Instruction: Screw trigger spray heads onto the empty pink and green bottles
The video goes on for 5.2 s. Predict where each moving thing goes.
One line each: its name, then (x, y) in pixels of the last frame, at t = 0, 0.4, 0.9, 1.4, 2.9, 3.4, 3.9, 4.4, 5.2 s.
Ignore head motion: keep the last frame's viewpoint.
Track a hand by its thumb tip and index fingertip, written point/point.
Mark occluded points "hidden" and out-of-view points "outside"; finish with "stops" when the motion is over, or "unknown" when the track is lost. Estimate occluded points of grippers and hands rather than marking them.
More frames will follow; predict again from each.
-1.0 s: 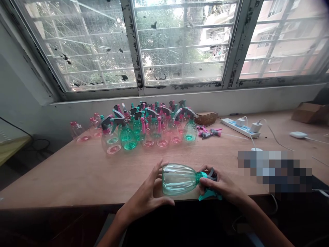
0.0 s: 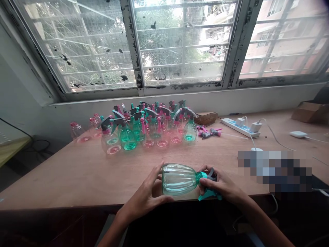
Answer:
left hand: (171, 198)/(165, 161) (171, 197)/(163, 160) (169, 195)/(163, 160) (166, 192)/(164, 161) (171, 198)/(159, 157) (171, 198)/(160, 158) (168, 193)/(162, 160) (168, 191)/(162, 159) (168, 193)/(163, 160)

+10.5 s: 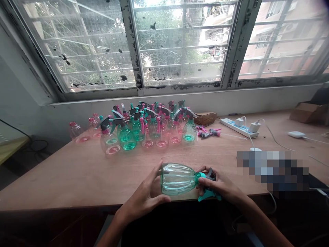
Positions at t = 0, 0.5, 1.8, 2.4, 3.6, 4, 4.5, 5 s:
clear green bottle: (179, 179) (179, 179) (180, 178) (180, 176) (180, 178) (182, 185) (187, 170) (187, 139)
teal and grey trigger spray head: (208, 185) (208, 185) (209, 185) (209, 184) (209, 185) (212, 187) (197, 154) (187, 123)
left hand: (170, 199)/(163, 160) (169, 197)/(164, 161) (167, 191)/(165, 162) (169, 195)/(163, 161) (170, 197)/(165, 162) (173, 204)/(170, 171) (189, 204)/(179, 167) (189, 207)/(179, 176)
right hand: (198, 178)/(197, 176) (199, 178)/(198, 177) (198, 179)/(197, 176) (199, 177)/(197, 174) (200, 174)/(200, 184) (203, 168)/(205, 187) (186, 176)/(190, 159) (183, 140)/(190, 127)

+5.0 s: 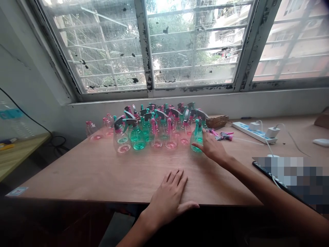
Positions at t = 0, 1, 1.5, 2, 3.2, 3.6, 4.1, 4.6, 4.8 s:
clear pink bottle: (108, 128) (108, 128) (110, 126) (105, 137) (175, 174) (177, 170) (179, 174) (182, 170) (182, 175)
pink and grey trigger spray head: (216, 137) (216, 137) (216, 137) (216, 136) (202, 175) (206, 179) (212, 179) (215, 178) (216, 179)
left hand: (202, 210)/(190, 178) (107, 118)/(103, 115) (118, 115)/(115, 112) (105, 129)/(101, 126) (182, 185)/(173, 160) (167, 169)/(159, 155) (178, 187)/(166, 157) (178, 185)/(168, 157) (181, 192)/(171, 158)
right hand: (194, 141)/(201, 129) (217, 141)/(220, 134) (225, 132)/(223, 126) (217, 138)/(217, 134) (202, 176)/(196, 168) (202, 172)/(196, 171) (200, 178)/(200, 175) stops

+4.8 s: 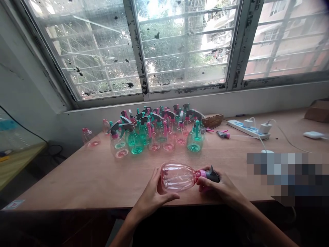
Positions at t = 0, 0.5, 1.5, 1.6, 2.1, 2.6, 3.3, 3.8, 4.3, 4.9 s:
left hand: (179, 194)/(168, 161) (177, 191)/(165, 160) (176, 190)/(164, 159) (176, 190)/(163, 158) (177, 192)/(164, 159) (176, 190)/(164, 161) (175, 191)/(161, 159) (176, 191)/(163, 159) stops

